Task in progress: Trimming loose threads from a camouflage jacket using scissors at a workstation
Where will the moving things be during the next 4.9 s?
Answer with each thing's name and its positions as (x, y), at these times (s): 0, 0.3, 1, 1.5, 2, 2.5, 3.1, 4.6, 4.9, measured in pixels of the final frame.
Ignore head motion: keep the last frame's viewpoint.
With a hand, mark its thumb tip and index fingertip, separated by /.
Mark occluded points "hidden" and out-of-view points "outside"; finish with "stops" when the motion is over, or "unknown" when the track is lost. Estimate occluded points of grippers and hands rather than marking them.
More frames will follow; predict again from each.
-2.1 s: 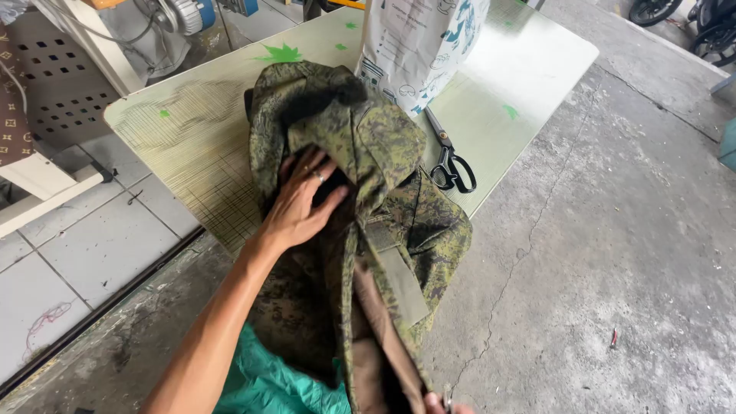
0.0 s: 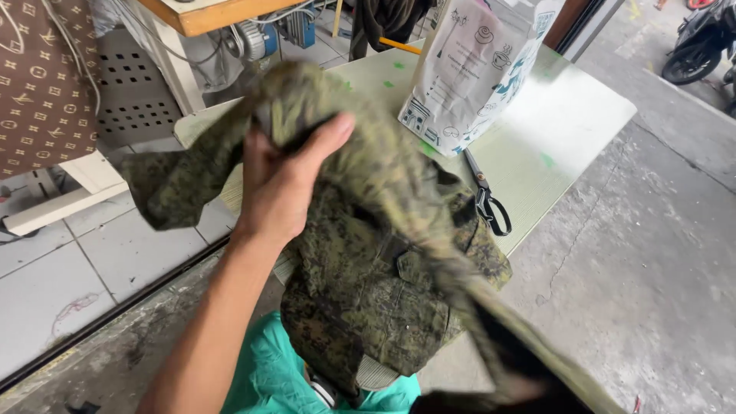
green camouflage jacket: (368, 224) (356, 228) (367, 232) (398, 250) (408, 235) (402, 239) (403, 238) (413, 227) (408, 231)
small black thread snips: hidden hidden (400, 348) (436, 361) (474, 375) (521, 371) (496, 350) (475, 326) (486, 355)
left hand: (344, 123)/(334, 123) (388, 170)/(369, 170) (258, 221)/(261, 217) (446, 179)/(412, 180) (435, 333)/(427, 319) (436, 316)/(450, 315) (448, 312)/(454, 317) (463, 311)/(463, 314) (467, 318)/(454, 316)

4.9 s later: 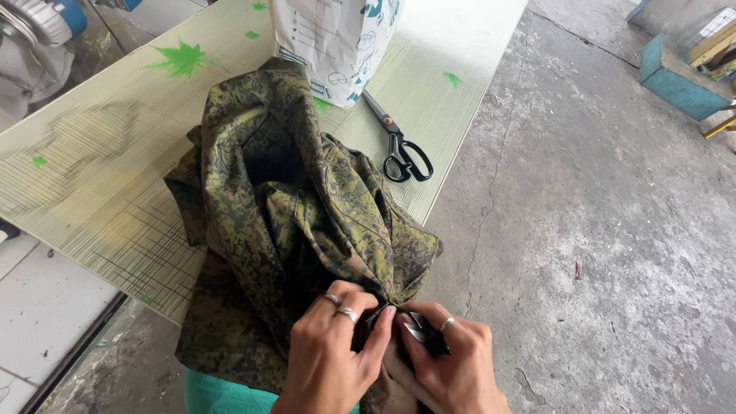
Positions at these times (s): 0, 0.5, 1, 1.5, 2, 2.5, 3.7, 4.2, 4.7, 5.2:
green camouflage jacket: (299, 228) (313, 232) (321, 230) (321, 230) (320, 233) (335, 226) (335, 225) (331, 222) stops
small black thread snips: (424, 334) (456, 306) (438, 305) (434, 302) (461, 318) (485, 320) (463, 300) (459, 295) (474, 315) (478, 307)
left hand: (390, 311)/(376, 313) (409, 301)/(413, 293) (411, 299)/(421, 291) (413, 298)/(421, 292) (432, 308)/(413, 324) (440, 285)/(442, 296) (445, 289)/(446, 296) (447, 289)/(448, 295) (452, 301)/(435, 290) (438, 286)/(439, 276)
right hand: (402, 325)/(403, 310) (433, 299)/(439, 296) (436, 306)/(443, 311) (436, 305)/(442, 307) (441, 304)/(439, 308) (460, 316)/(475, 300) (459, 301)/(465, 309) (457, 296)/(465, 300) (453, 304)/(450, 299) (457, 288)/(458, 290)

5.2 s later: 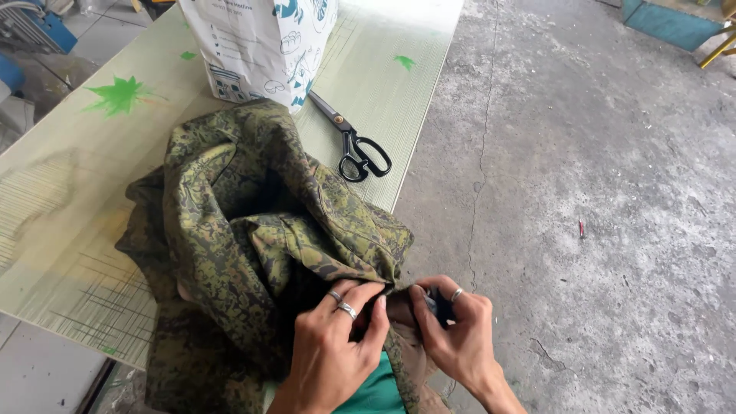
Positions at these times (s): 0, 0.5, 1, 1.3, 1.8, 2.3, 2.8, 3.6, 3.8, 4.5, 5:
green camouflage jacket: (262, 253) (256, 253) (252, 248) (255, 251) (265, 258) (268, 257) (269, 257) (263, 279) (261, 279) (265, 276) (224, 380)
small black thread snips: (438, 307) (407, 303) (403, 300) (447, 327) (428, 306) (406, 308) (411, 315) (401, 352) (393, 342) (418, 352) (385, 375)
left hand: (382, 297)/(383, 286) (388, 304)/(392, 297) (389, 301)/(390, 296) (388, 304)/(386, 303) (380, 312)/(367, 324) (383, 311)/(381, 307) (375, 316)/(374, 312) (371, 346)/(370, 335) (368, 348)/(368, 340) (356, 344)/(359, 336) (325, 372)/(328, 364)
right hand: (414, 291)/(416, 292) (408, 304)/(413, 309) (402, 303)/(410, 306) (423, 316)/(428, 298) (408, 289)/(407, 303) (402, 316)/(412, 314) (401, 322)/(414, 309) (399, 357)/(408, 350) (388, 347)/(396, 345) (401, 346)/(409, 341) (356, 363)/(366, 382)

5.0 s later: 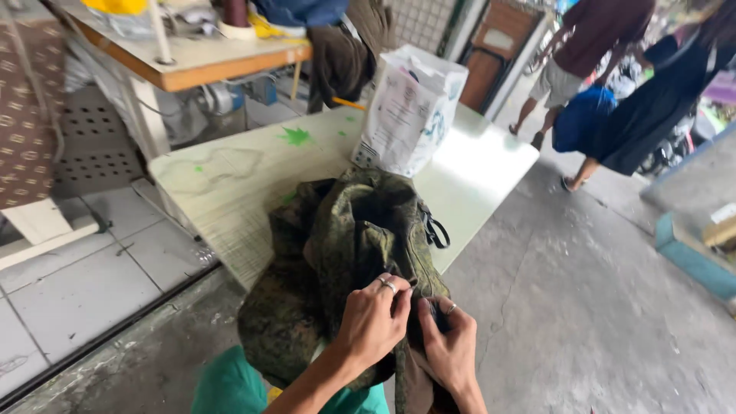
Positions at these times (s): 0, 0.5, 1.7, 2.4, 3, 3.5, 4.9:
green camouflage jacket: (347, 276) (347, 303) (355, 282) (360, 280) (374, 274) (374, 250) (372, 244)
small black thread snips: (437, 314) (423, 300) (409, 294) (425, 294) (439, 327) (433, 326) (440, 302)
left hand: (407, 289)/(409, 289) (386, 272)/(386, 271) (392, 278)/(394, 278) (397, 278)/(390, 283) (368, 230)/(354, 240) (345, 241)/(333, 261) (422, 292)/(395, 283)
right hand: (422, 299)/(423, 316) (404, 294)/(417, 284) (400, 294)/(411, 295) (405, 289)/(425, 289) (422, 313)/(433, 334) (421, 317)/(430, 325) (425, 299)/(425, 294)

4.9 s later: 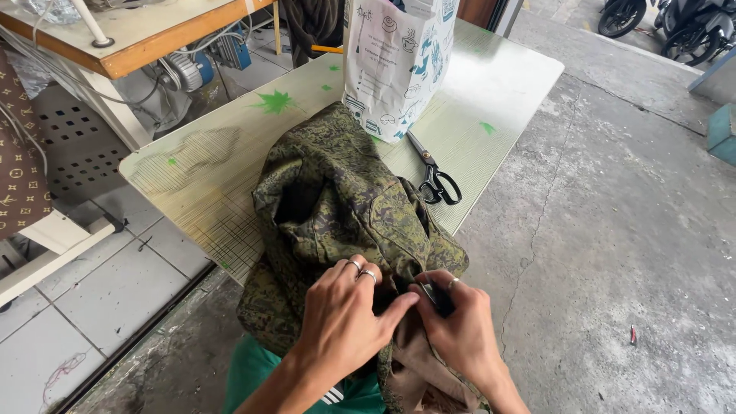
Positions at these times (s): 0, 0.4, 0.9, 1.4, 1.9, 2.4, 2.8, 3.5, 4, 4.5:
small black thread snips: (436, 298) (432, 310) (404, 280) (401, 273) (401, 284) (395, 278) (415, 296) (409, 302) (404, 275) (402, 280)
left hand: (411, 294)/(378, 283) (383, 280)/(390, 272) (380, 276)/(388, 272) (379, 276)/(388, 271) (374, 275)/(384, 273) (372, 274)/(381, 274) (382, 275)/(375, 278) (385, 275)/(388, 271) (387, 276)/(389, 273) (381, 273)/(385, 271)
right hand: (418, 296)/(417, 288) (412, 306)/(425, 286) (397, 285)/(409, 283) (398, 282)/(406, 280) (394, 290)/(404, 289) (390, 287)/(402, 290) (404, 289)/(410, 284) (400, 308)/(410, 292) (396, 278)/(407, 276) (396, 280)/(406, 283)

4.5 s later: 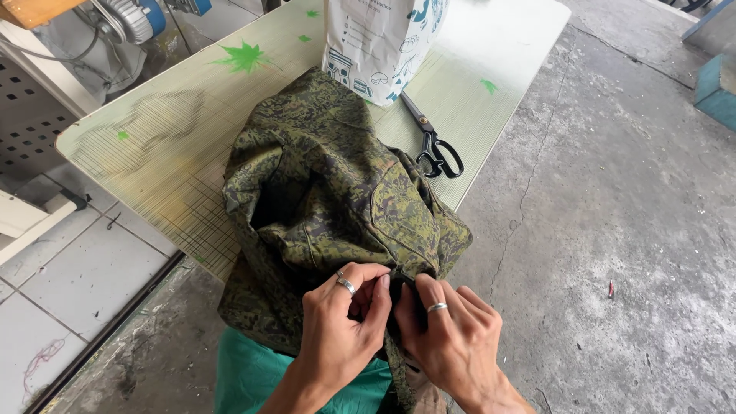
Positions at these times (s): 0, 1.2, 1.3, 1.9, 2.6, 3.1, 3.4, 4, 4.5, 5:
green camouflage jacket: (336, 219) (339, 217) (339, 217) (335, 224) (323, 230) (318, 222) (319, 221) (329, 221) (324, 224) (323, 224)
small black thread snips: (411, 286) (452, 291) (502, 253) (431, 295) (392, 286) (388, 275) (404, 286) (447, 279) (392, 277) (391, 271)
left hand: (386, 280)/(390, 277) (356, 269)/(360, 273) (323, 269)/(329, 272) (350, 290)/(350, 291) (364, 276)/(372, 272) (365, 276)/(373, 274) (367, 274)/(366, 268) (366, 268)/(364, 272) (368, 272)/(376, 265) (369, 272)/(376, 267)
right hand: (404, 286)/(416, 289) (464, 274)/(457, 264) (499, 260)/(495, 259) (398, 304)/(417, 288) (387, 287)/(398, 287) (383, 280)/(395, 282) (391, 285)/(409, 282) (444, 277)/(443, 274) (388, 283)/(402, 286) (385, 276)/(400, 274)

